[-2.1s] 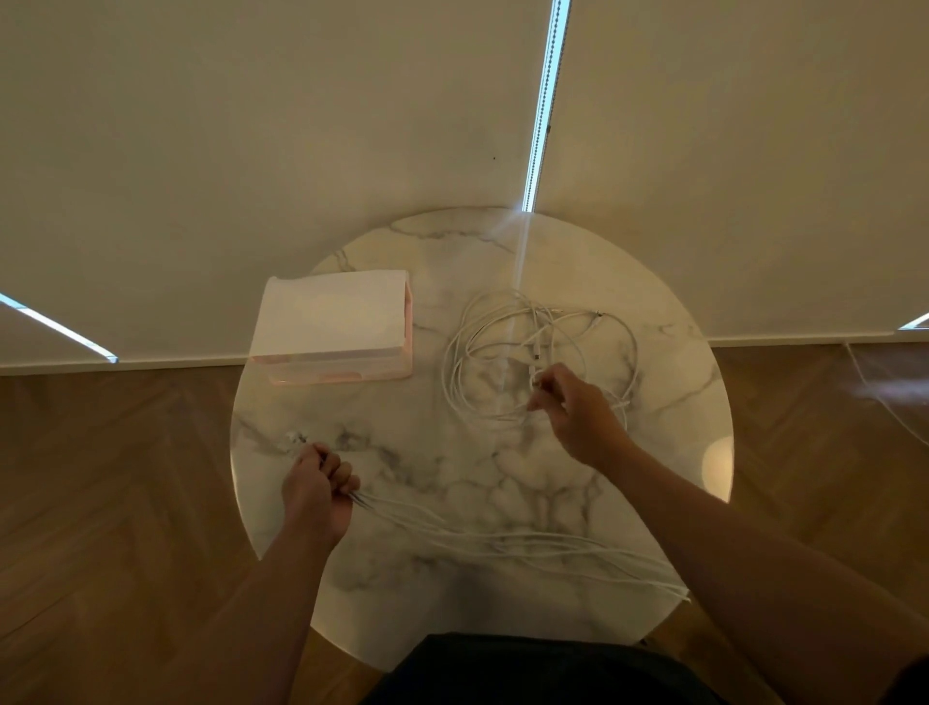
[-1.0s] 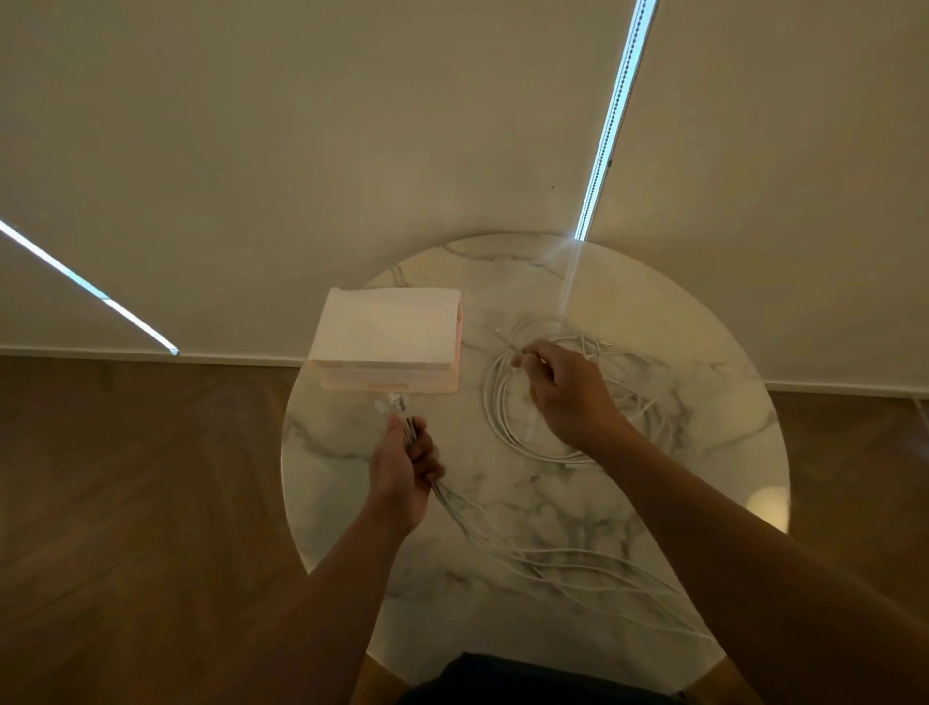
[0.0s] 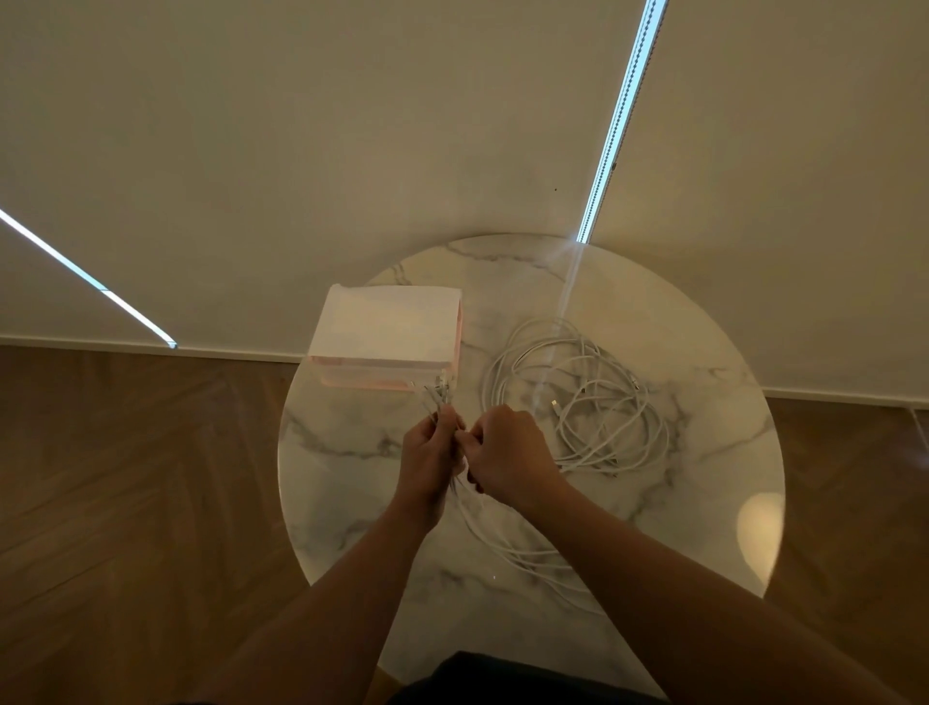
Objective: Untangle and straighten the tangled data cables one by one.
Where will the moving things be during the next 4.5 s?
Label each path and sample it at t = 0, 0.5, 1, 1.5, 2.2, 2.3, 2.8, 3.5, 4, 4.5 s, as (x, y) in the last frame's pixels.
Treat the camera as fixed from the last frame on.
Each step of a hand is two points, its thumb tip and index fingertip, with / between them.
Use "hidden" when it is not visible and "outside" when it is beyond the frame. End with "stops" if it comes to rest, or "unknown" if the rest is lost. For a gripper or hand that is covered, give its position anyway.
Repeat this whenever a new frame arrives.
bundle of straightened white cables: (498, 547) (500, 547) (502, 552) (503, 553) (522, 585) (526, 588) (521, 583) (521, 584) (516, 581) (521, 577)
tangle of white cables: (572, 398) (572, 398) (572, 398) (575, 403) (579, 404) (580, 403) (577, 413) (597, 403) (595, 405) (583, 401)
white data cable: (467, 439) (501, 488) (540, 464) (561, 464) (546, 457) (536, 463) (551, 427) (563, 406) (566, 412) (561, 424)
left hand: (448, 407)/(463, 438) (421, 418)/(432, 431) (414, 420)/(428, 436) (392, 434)/(403, 450) (510, 416)/(517, 445) (515, 413)/(522, 442) (474, 426)/(478, 456) (481, 440)/(479, 473) (458, 434)/(459, 466) (459, 430)/(460, 460)
right hand: (457, 426)/(471, 456) (506, 489)/(518, 489) (571, 462)/(567, 452) (655, 408)/(649, 418) (533, 418)/(539, 414) (536, 415)/(542, 409) (644, 366)/(634, 371) (647, 311)/(633, 308) (671, 308)/(649, 316) (663, 326)/(661, 345)

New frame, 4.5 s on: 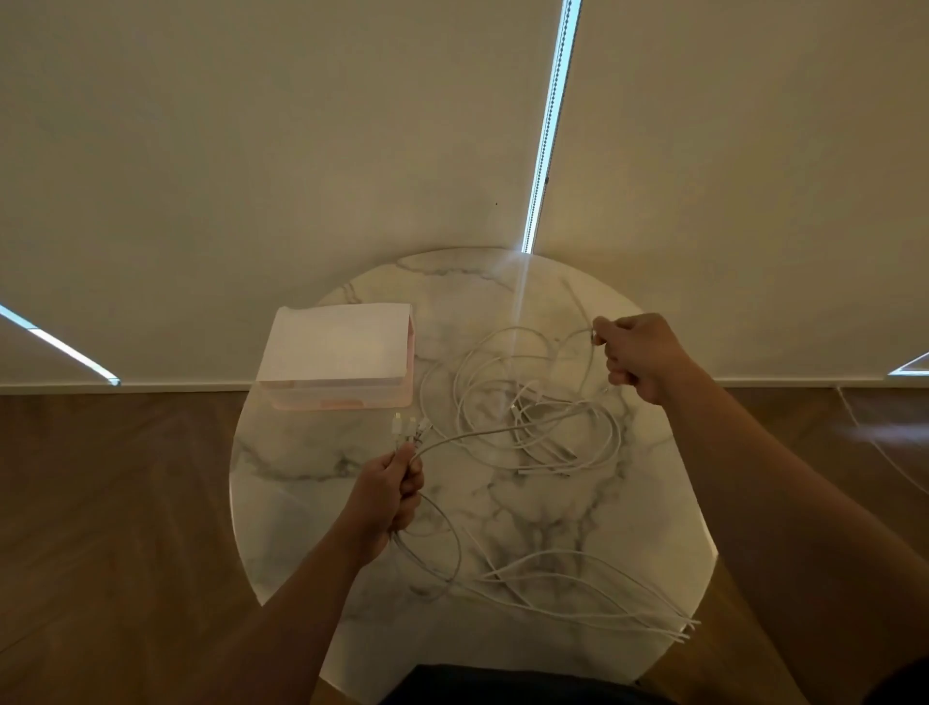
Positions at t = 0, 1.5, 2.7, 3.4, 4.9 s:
bundle of straightened white cables: (479, 581) (492, 588) (432, 520) (472, 550) (497, 502)
white data cable: (508, 427) (499, 459) (701, 584) (677, 591) hidden
left hand: (410, 442)/(413, 472) (421, 436)/(431, 467) (364, 411)/(385, 431) (334, 424)/(349, 450) (407, 431)/(410, 458)
right hand: (596, 327)/(595, 345) (524, 476)/(507, 448) (430, 542)/(442, 543) (566, 586)/(601, 599) (588, 594)/(621, 603)

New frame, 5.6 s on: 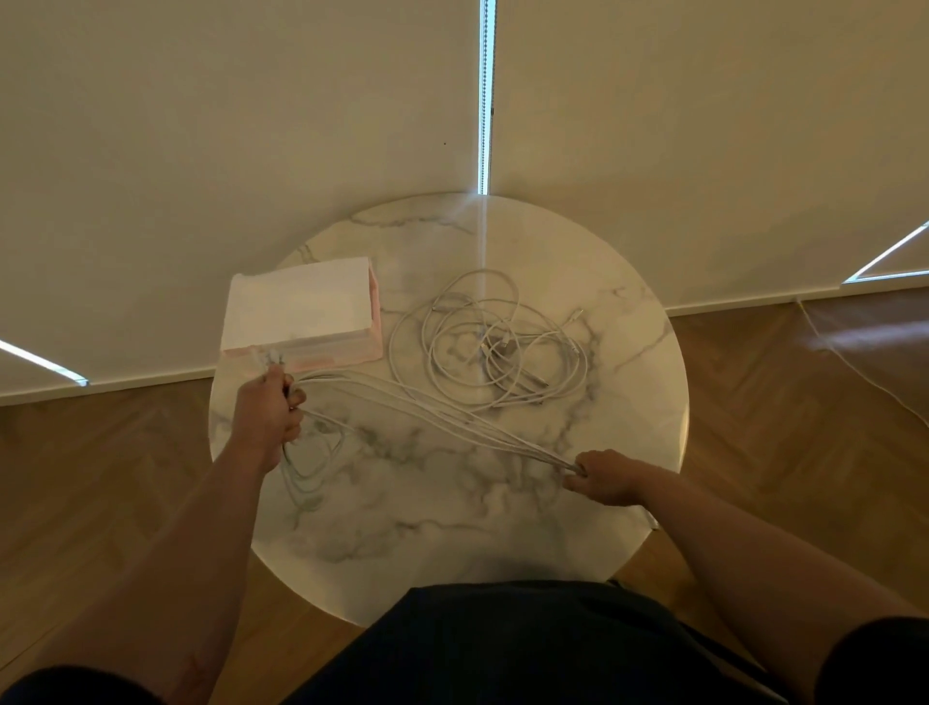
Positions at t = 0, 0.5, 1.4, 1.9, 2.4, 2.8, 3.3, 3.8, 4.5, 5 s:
bundle of straightened white cables: (428, 411) (474, 425) (446, 459) (443, 486) (397, 506) (366, 470) (398, 469) (435, 496) (437, 510) (447, 531)
left hand: (277, 365)/(288, 386) (394, 383)/(396, 410) (387, 412)/(386, 431) (331, 382)/(341, 399) (284, 366)/(299, 383) (319, 339)/(331, 350) (251, 368)/(269, 381) (281, 391)/(294, 409) (341, 418)/(341, 446) (358, 425)/(356, 450)
right hand: (559, 478)/(581, 484) (613, 533)/(624, 484) (591, 532)/(590, 509) (499, 513)/(507, 443) (420, 481)/(438, 442) (350, 510)/(357, 443) (425, 503)/(462, 502) (540, 527)/(553, 514) (532, 497)/(520, 483) (550, 540)/(533, 486)

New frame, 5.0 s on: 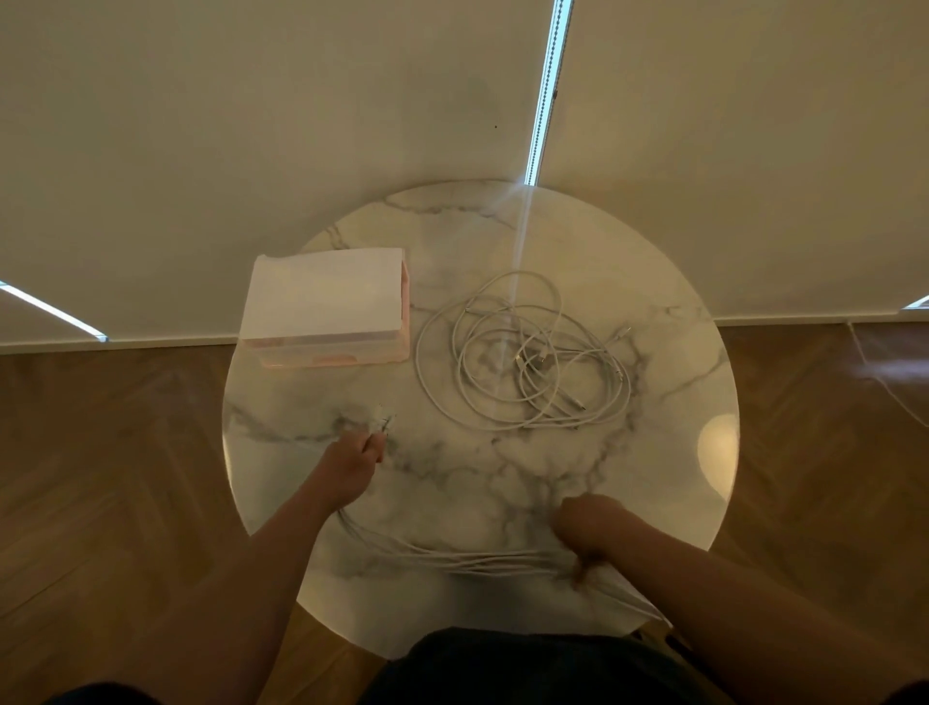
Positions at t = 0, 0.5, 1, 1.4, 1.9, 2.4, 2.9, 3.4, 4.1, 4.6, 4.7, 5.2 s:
bundle of straightened white cables: (464, 561) (475, 562) (475, 558) (465, 563) (444, 576) (446, 575) (448, 572) (416, 549) (469, 571) (468, 587) stops
white data cable: hidden (563, 369) (528, 349) (464, 404) (421, 432) (419, 460) (421, 468) (437, 507) (491, 503) (462, 464) (466, 459) (475, 450)
left hand: (379, 435)/(375, 464) (379, 423)/(376, 455) (376, 407)/(382, 432) (387, 391)/(398, 422) (369, 392)/(400, 430) (383, 395)/(403, 430) (392, 399)/(404, 426) (358, 392)/(371, 408) (320, 437)/(335, 459) (444, 433)/(448, 463) (438, 434)/(445, 466) (455, 443)/(448, 484)
right hand: (574, 582)/(558, 516) (556, 375)/(558, 371) (534, 338)/(532, 336) (472, 398)/(460, 411) (426, 447)/(417, 461) (421, 470)/(410, 489) (422, 477)/(417, 496) (430, 518)/(456, 549) (533, 500)/(562, 519) (465, 465)/(489, 475) (472, 464)/(504, 480) (478, 450)/(505, 480)

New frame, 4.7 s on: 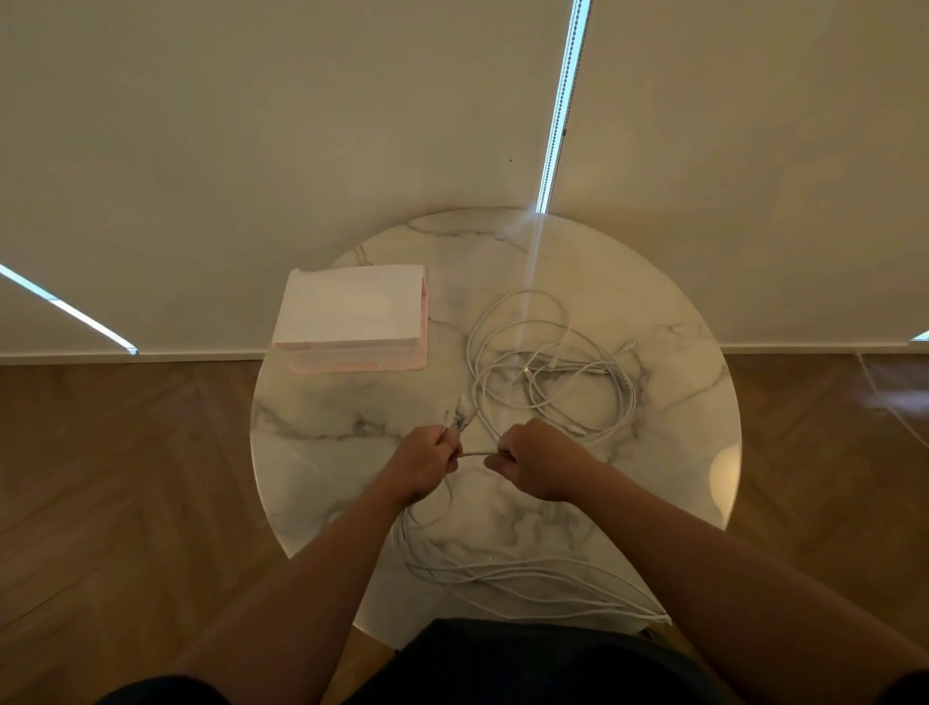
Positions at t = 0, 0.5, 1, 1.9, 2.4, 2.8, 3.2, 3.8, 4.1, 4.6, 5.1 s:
bundle of straightened white cables: (479, 573) (480, 571) (481, 564) (477, 562) (492, 546) (494, 545) (497, 534) (490, 555) stops
tangle of white cables: (552, 372) (552, 372) (552, 372) (559, 395) (561, 384) (561, 384) (560, 395) (548, 411) (549, 411) (556, 405) (556, 405)
white data cable: (479, 454) (487, 444) (476, 423) (479, 372) (465, 423) (480, 419) (477, 384) (485, 371) (488, 351) (530, 530) (522, 529)
left hand: (453, 431)/(459, 459) (468, 438)/(461, 474) (408, 412)/(406, 437) (369, 428)/(385, 452) (408, 402)/(434, 417) (433, 386)/(438, 419) (384, 384)/(399, 408) (394, 401)/(406, 426) (396, 396)/(408, 420) (386, 394)/(401, 419) (391, 389)/(404, 415)
right hand: (484, 457)/(514, 473) (490, 444)/(515, 472) (517, 426)/(556, 436) (564, 349)/(554, 368) (508, 442)/(515, 464) (507, 430)/(525, 438) (542, 384)/(548, 401) (548, 345)/(557, 358) (540, 340)/(539, 350) (674, 560)/(679, 544) (552, 428)/(535, 425)

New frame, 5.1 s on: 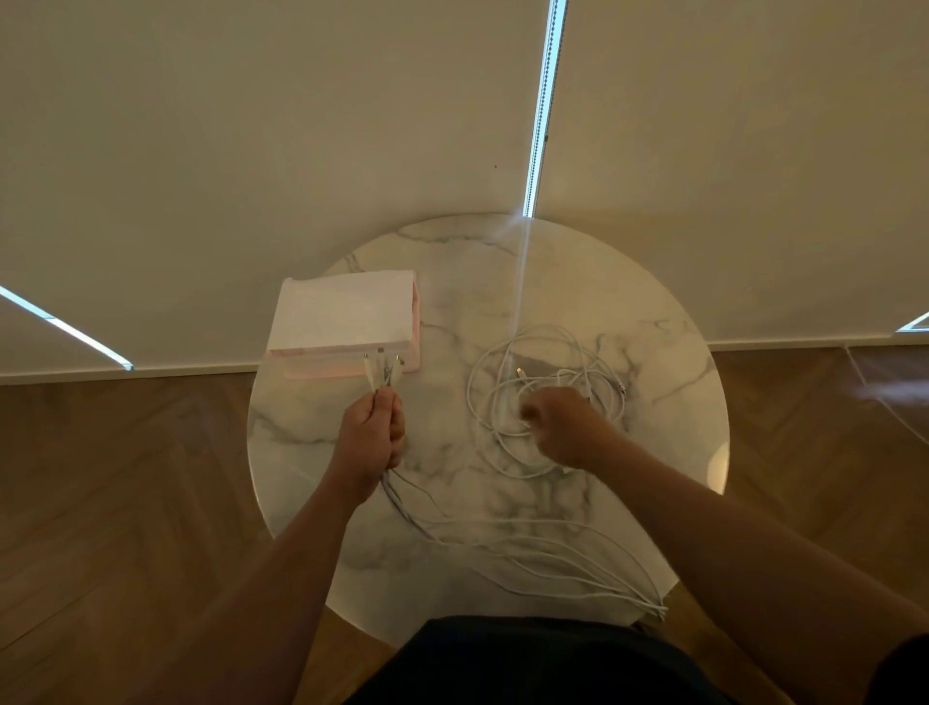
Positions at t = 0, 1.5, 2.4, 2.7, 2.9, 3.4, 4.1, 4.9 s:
bundle of straightened white cables: (486, 544) (552, 535) (517, 572) (487, 517) (441, 494) (459, 481) (477, 509) (482, 517)
left hand: (384, 388)/(397, 413) (517, 480)/(515, 511) (460, 451)/(468, 477) (389, 398)/(397, 415) (396, 375)/(407, 395) (339, 401)/(342, 406) (355, 404)/(368, 417) (372, 407)/(382, 423)
right hand: (542, 422)/(526, 420) (530, 522)/(538, 545) (672, 582)/(685, 563) (540, 543)/(543, 487) (416, 520)/(433, 448) (501, 510)/(534, 523) (619, 535)/(631, 524) (557, 339)/(543, 341)

